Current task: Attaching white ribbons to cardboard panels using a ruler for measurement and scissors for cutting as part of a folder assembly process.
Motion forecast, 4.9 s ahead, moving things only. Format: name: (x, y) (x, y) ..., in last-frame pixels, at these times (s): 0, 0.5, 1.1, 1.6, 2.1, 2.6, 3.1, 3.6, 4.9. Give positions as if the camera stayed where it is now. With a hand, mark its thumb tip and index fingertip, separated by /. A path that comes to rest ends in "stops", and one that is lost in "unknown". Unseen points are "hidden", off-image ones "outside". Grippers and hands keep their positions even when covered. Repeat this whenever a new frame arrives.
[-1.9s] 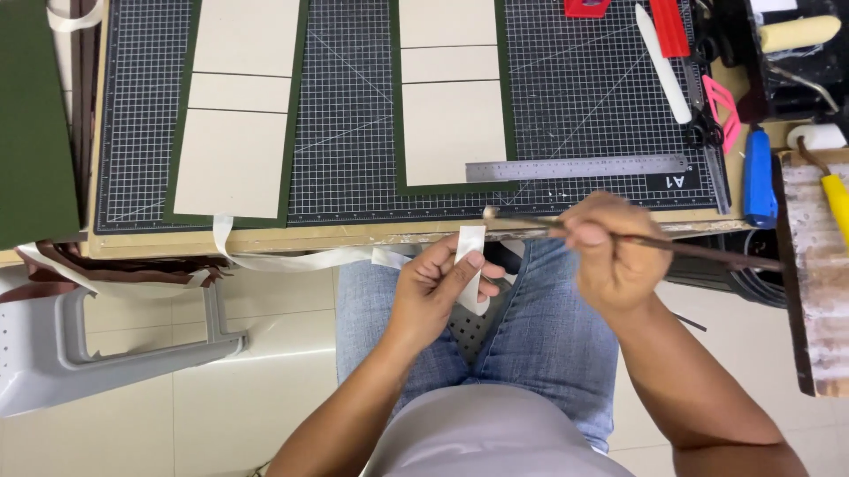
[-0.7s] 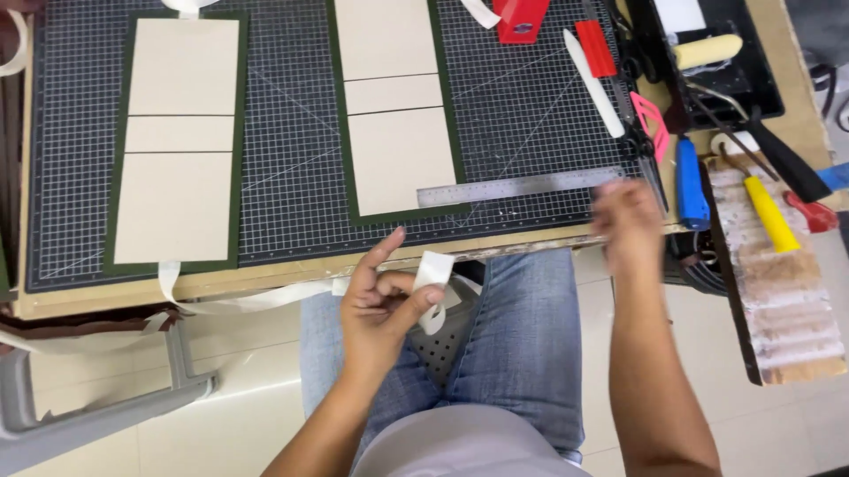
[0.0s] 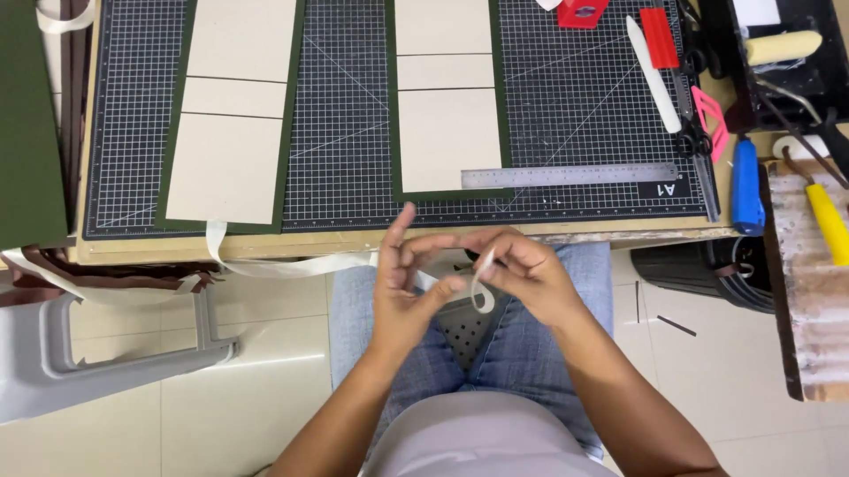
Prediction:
white ribbon strip: (480, 285) (471, 241) (469, 232) (467, 229) (466, 227) (468, 230) (467, 227) (462, 239) (460, 229)
left hand: (469, 282)/(408, 207) (426, 226)/(402, 184) (438, 199)/(423, 161) (430, 198)/(420, 164) (431, 190)/(422, 155) (442, 195)/(435, 156) (449, 197)/(437, 154) (447, 202)/(436, 153) (455, 209)/(436, 157)
right hand: (480, 269)/(480, 268) (454, 217)/(454, 220) (451, 207)/(453, 214) (448, 206)/(454, 214) (449, 207)/(454, 215) (449, 205)/(454, 213) (450, 204)/(455, 212) (465, 253)/(479, 251) (471, 206)/(462, 200)

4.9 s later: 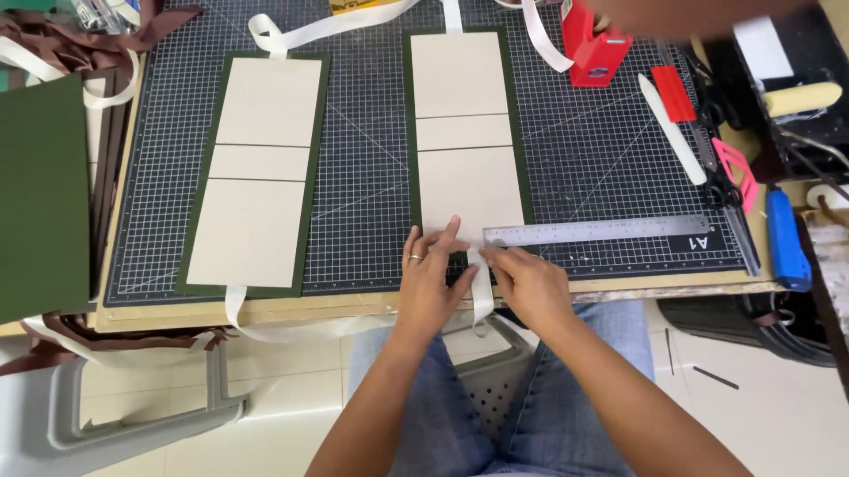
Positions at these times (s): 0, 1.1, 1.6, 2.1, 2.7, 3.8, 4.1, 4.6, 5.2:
steel ruler: (597, 231) (602, 222) (602, 225) (602, 225) (602, 225) (598, 235) (604, 229) (600, 223) (586, 215)
left hand: (476, 267)/(456, 216) (455, 255)/(424, 209) (486, 255)/(434, 203) (481, 255)/(431, 203) (471, 251)/(430, 202) (482, 265)/(435, 207) (476, 253)/(431, 201) (458, 245)/(432, 203) (451, 243)/(433, 205)
right hand: (492, 264)/(483, 258) (567, 253)/(571, 233) (502, 259)/(500, 251) (504, 260)/(495, 246) (504, 256)/(490, 241) (598, 239)/(597, 228) (568, 242)/(569, 225) (621, 204)/(628, 192) (624, 11)/(636, 16)

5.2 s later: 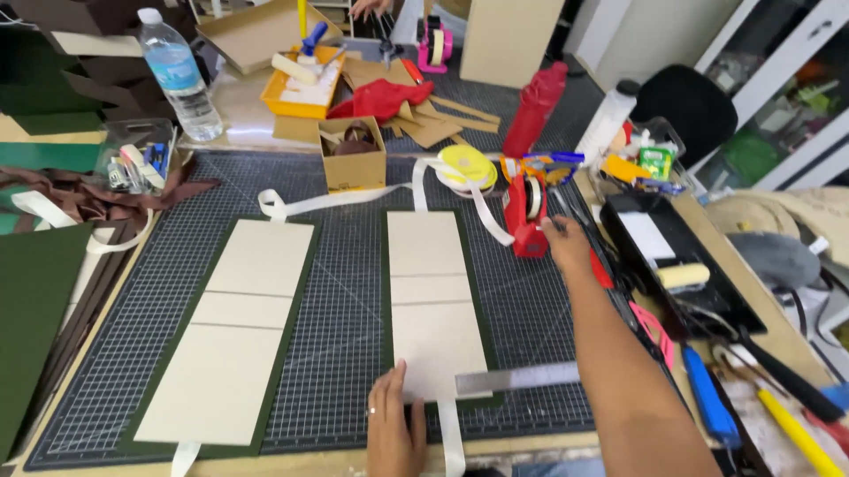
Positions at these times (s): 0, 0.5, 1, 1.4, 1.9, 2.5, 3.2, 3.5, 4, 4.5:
steel ruler: (531, 378) (531, 378) (531, 378) (531, 378) (547, 371) (546, 341) stops
piece of clear tape: hidden hidden hidden (543, 246) hidden hidden (464, 423) (465, 405) (455, 405) (446, 401)
left hand: (416, 401)/(400, 363) (421, 401)/(401, 368) (422, 401)/(404, 365) (423, 400)/(405, 364) (416, 398)/(405, 363) (424, 407)/(417, 368) (463, 434)/(447, 374) (449, 410)/(415, 360) (441, 408)/(404, 365) (432, 403)/(394, 359)
right hand: (545, 219)/(555, 219) (538, 217)/(542, 220) (546, 239)/(548, 238) (542, 246)/(543, 253) (556, 382)/(562, 344) (492, 401)/(463, 429) (483, 406)/(462, 436) (498, 389)/(472, 396) (470, 413)/(468, 411) (463, 401)/(466, 400)

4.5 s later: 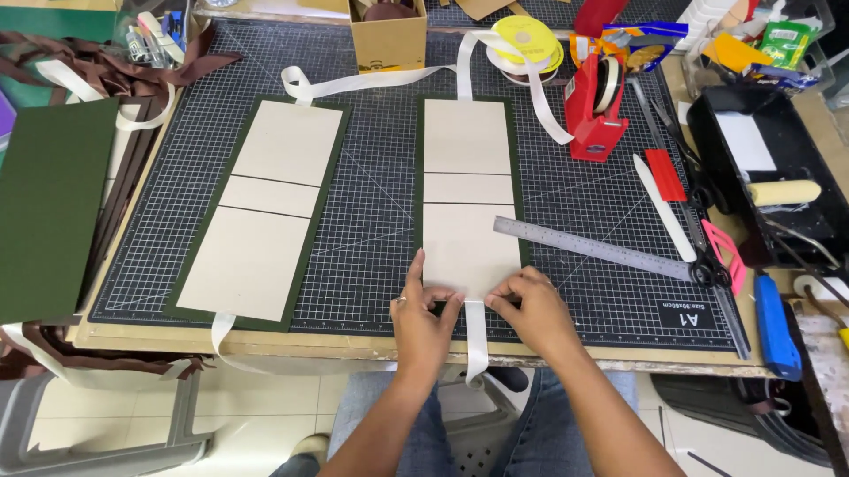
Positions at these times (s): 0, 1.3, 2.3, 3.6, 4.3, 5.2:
white ribbon strip: (476, 347) (476, 347) (476, 347) (476, 347) (490, 392) (474, 329)
left hand: (458, 300)/(421, 252) (456, 307)/(414, 256) (465, 305)/(420, 257) (468, 412)/(470, 417) (520, 457)/(535, 434) (504, 357)/(507, 327)
right hand: (491, 302)/(494, 301) (484, 307)/(489, 303) (487, 302)/(506, 274) (587, 367)/(563, 373) (530, 398)/(510, 402) (531, 384)/(528, 368)

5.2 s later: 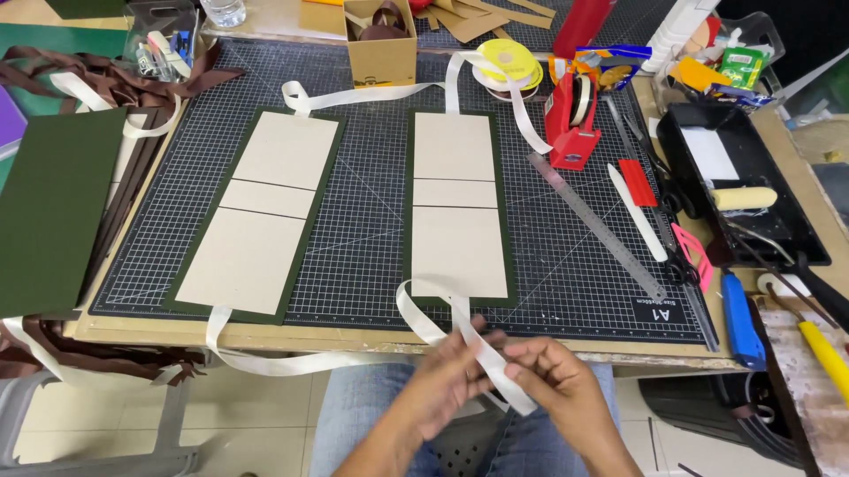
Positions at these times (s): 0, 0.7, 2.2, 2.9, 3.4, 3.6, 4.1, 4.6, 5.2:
white ribbon strip: (458, 325) (437, 299) (435, 295) (430, 298) (427, 298) (427, 298) (424, 300) (409, 308) (411, 301)
left hand: (482, 342)/(487, 319) (487, 350)/(466, 307) (492, 347)/(455, 291) (481, 340)/(442, 281) (482, 349)/(444, 288) (481, 350)/(443, 289) (481, 355)/(438, 293) (467, 350)/(423, 293) (472, 338)/(428, 282)
right hand: (508, 371)/(506, 356) (504, 358)/(508, 338) (493, 360)/(503, 323) (492, 357)/(501, 322) (493, 355)/(500, 321) (493, 354)/(500, 321) (492, 357)/(501, 322) (606, 287)/(619, 286) (681, 279)/(697, 274)

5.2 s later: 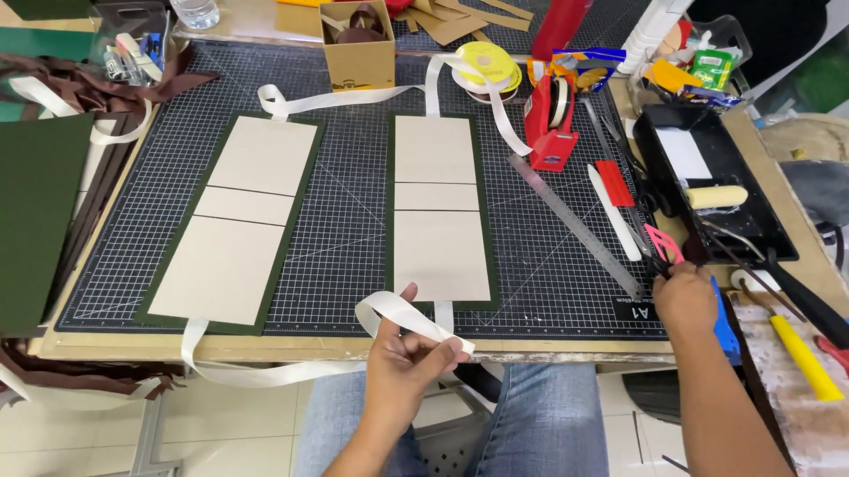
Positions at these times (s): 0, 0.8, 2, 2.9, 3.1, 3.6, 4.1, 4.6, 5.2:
white ribbon strip: (394, 309) (388, 313) (399, 337) (395, 342) (389, 340) (385, 330) (415, 361) (435, 347) (435, 347)
black-handled scissors: (651, 256) (482, 386) (495, 407) (524, 359) (502, 380) (516, 374) (576, 307) (598, 254) (599, 269)
left hand: (455, 345)/(411, 288) (452, 339)/(392, 287) (475, 372)/(417, 310) (456, 375)/(455, 359) (437, 364)/(435, 336) (433, 343)/(417, 381) (438, 445)/(418, 449) (400, 313)/(387, 288) (402, 288)/(376, 267)
right hand: (660, 277)/(676, 272) (470, 413)/(493, 411) (486, 433)/(505, 442) (504, 394)/(489, 365) (491, 408)/(478, 365) (499, 406)/(482, 376) (553, 324)/(568, 338) (593, 287)/(595, 277) (482, 277)/(509, 254)

